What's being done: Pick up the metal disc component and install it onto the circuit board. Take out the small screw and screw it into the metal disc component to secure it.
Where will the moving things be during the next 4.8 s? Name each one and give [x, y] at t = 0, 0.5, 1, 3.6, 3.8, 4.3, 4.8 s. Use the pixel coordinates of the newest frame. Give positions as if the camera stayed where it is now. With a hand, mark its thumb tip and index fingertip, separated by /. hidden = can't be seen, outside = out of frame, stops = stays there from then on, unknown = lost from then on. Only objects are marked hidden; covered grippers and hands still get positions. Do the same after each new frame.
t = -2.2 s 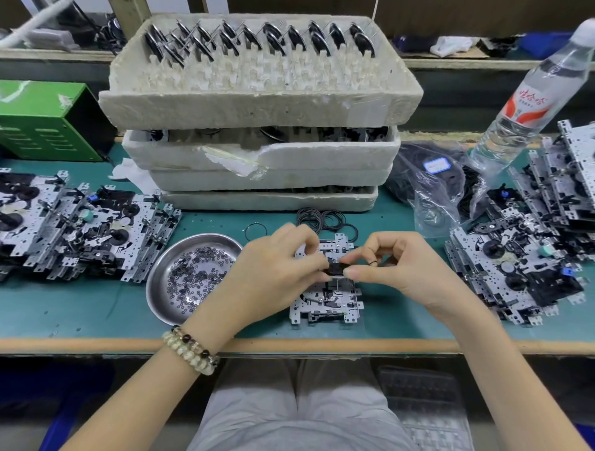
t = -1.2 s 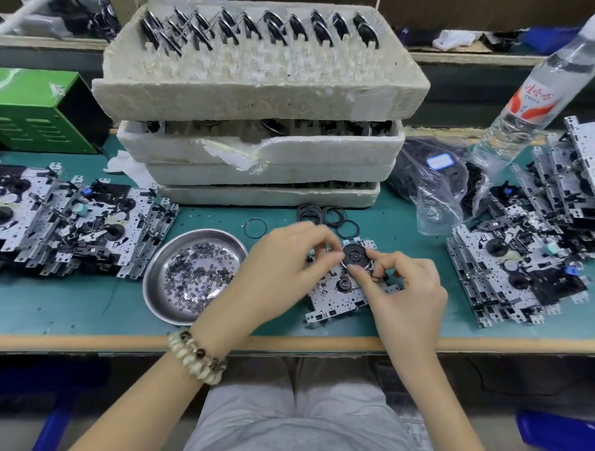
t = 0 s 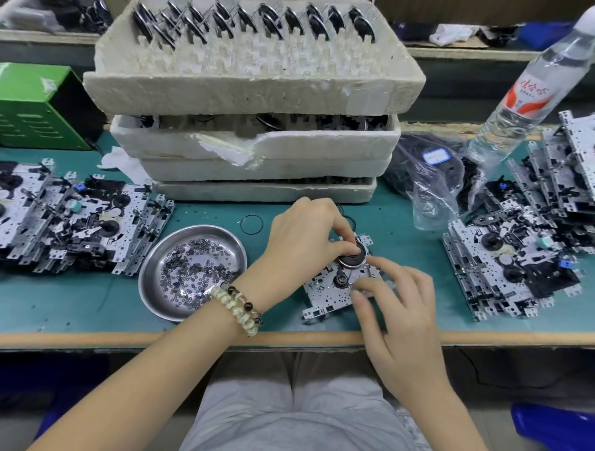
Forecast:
metal cassette mechanism board: [340, 281] [344, 279] [339, 272] hidden hidden [327, 274] [325, 275]
left hand: [365, 242]/[356, 241] [320, 249]/[343, 235] [285, 252]/[283, 218] unknown
right hand: [359, 291]/[356, 287] [406, 268]/[397, 292] [390, 265]/[391, 290] unknown

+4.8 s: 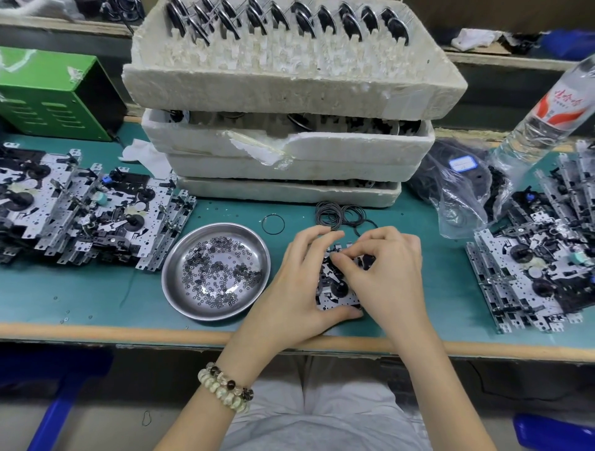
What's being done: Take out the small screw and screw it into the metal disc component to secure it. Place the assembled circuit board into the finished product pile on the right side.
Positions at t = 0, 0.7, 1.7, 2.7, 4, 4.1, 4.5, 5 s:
metal cassette mechanism board: [348, 279] [354, 281] [343, 280] [350, 289] [415, 251] [486, 234] [573, 244] [565, 252]
left hand: [353, 306]/[338, 228] [360, 314]/[341, 232] [364, 310]/[343, 231] [360, 312]/[350, 244] [330, 293]/[340, 227] [331, 293]/[339, 227] [332, 289]/[337, 225] [336, 291]/[343, 230]
right hand: [333, 250]/[337, 253] [324, 255]/[332, 258] [343, 260]/[346, 269] [343, 267]/[345, 267] [379, 288]/[422, 209] [436, 258]/[508, 198] [514, 246]/outside [489, 271]/outside

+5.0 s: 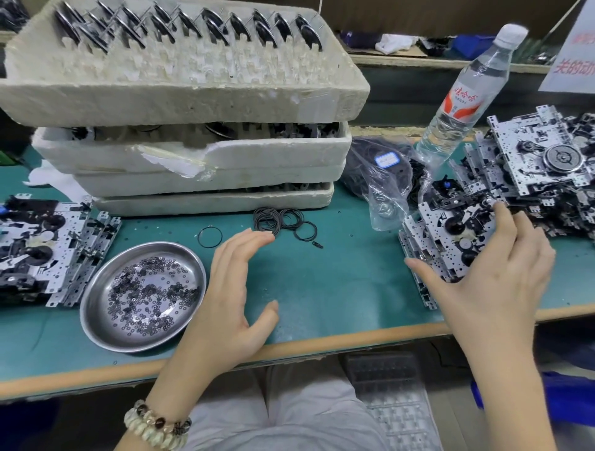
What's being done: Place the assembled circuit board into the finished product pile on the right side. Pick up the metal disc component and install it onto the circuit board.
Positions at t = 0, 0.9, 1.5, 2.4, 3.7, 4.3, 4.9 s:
metal cassette mechanism board: [33, 244] [33, 244] [33, 244] [7, 245] [293, 283] [286, 289] [286, 289]
thin black rubber belt ring: hidden hidden [323, 232] [317, 262] [349, 253] [334, 256] [333, 256]
left hand: [273, 298]/[274, 236] [274, 299]/[278, 242] [276, 285]/[280, 255] [60, 216]/[41, 239] [252, 250]/[248, 282] outside [68, 0]/[37, 13]
right hand: [414, 258]/[506, 211] [324, 234]/[320, 233] [329, 237]/[327, 240] [322, 264]/[320, 268] [365, 251]/[355, 256] [350, 256]/[345, 258] [347, 255]/[344, 258]

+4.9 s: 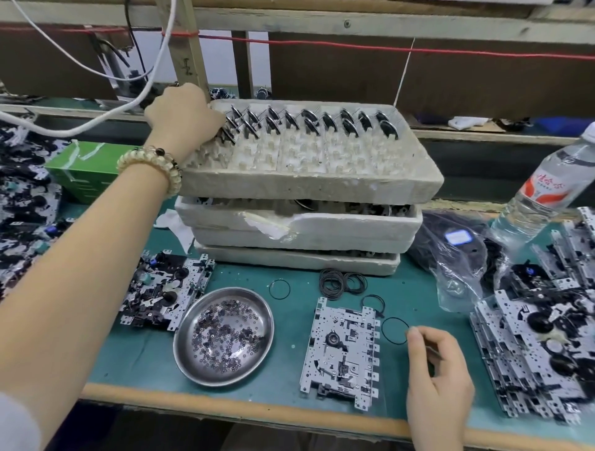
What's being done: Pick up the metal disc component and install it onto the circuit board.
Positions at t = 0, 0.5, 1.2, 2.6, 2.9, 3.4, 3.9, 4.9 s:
metal cassette mechanism board: [342, 352] [342, 352] [342, 352] [342, 352] [342, 352] [341, 354] [364, 350] [374, 361]
metal flywheel disc: hidden [311, 236] [341, 335] [356, 345] [357, 345] [355, 368] [380, 329] [384, 335]
thin black rubber belt ring: [395, 330] [398, 328] [349, 328] hidden hidden hidden hidden hidden
left hand: [217, 113]/[198, 121] [309, 220]/[304, 236] [329, 319]/[323, 329] [331, 331]/[331, 340] [329, 325]/[331, 336] [357, 311]/[350, 307] [366, 306]/[358, 304] [396, 324]/[395, 322]
right hand: [410, 331]/[407, 335] [412, 327]/[405, 330] [368, 321]/[370, 334] [361, 349]/[392, 347] [363, 348]/[394, 346] [358, 384]/[392, 387] [380, 341]/[398, 359] [394, 364]/[398, 367]

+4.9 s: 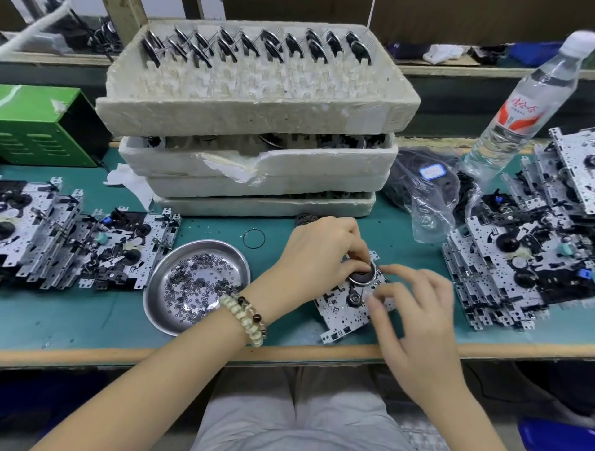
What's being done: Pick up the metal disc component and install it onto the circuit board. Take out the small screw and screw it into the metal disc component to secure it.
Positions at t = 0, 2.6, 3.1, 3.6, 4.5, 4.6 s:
metal cassette mechanism board: [352, 298] [351, 302] [345, 298] [338, 293] [344, 293] [344, 292]
left hand: [373, 260]/[372, 258] [350, 337]/[348, 266] unknown

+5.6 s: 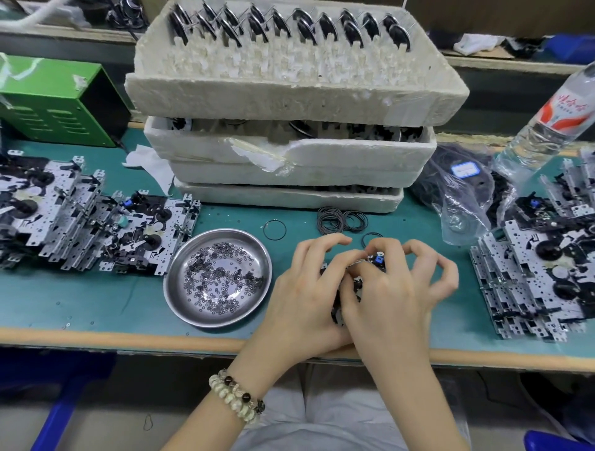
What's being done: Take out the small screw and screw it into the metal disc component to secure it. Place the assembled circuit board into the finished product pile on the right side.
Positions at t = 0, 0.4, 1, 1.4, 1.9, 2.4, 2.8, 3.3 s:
metal cassette mechanism board: [363, 290] [357, 292] [359, 294] [360, 300] [368, 303] [396, 281] outside outside
left hand: [359, 303]/[362, 250] [367, 317]/[362, 251] [377, 324]/[367, 249] [372, 332]/[356, 235] [338, 311]/[347, 229] [337, 308]/[347, 232] [342, 309]/[352, 233] [346, 308]/[354, 235]
right hand: [358, 273]/[359, 281] [356, 274]/[361, 277] [351, 280]/[355, 282] [356, 277]/[358, 283] [355, 350]/[360, 260] [374, 318]/[392, 241] [566, 250]/outside [510, 280]/outside

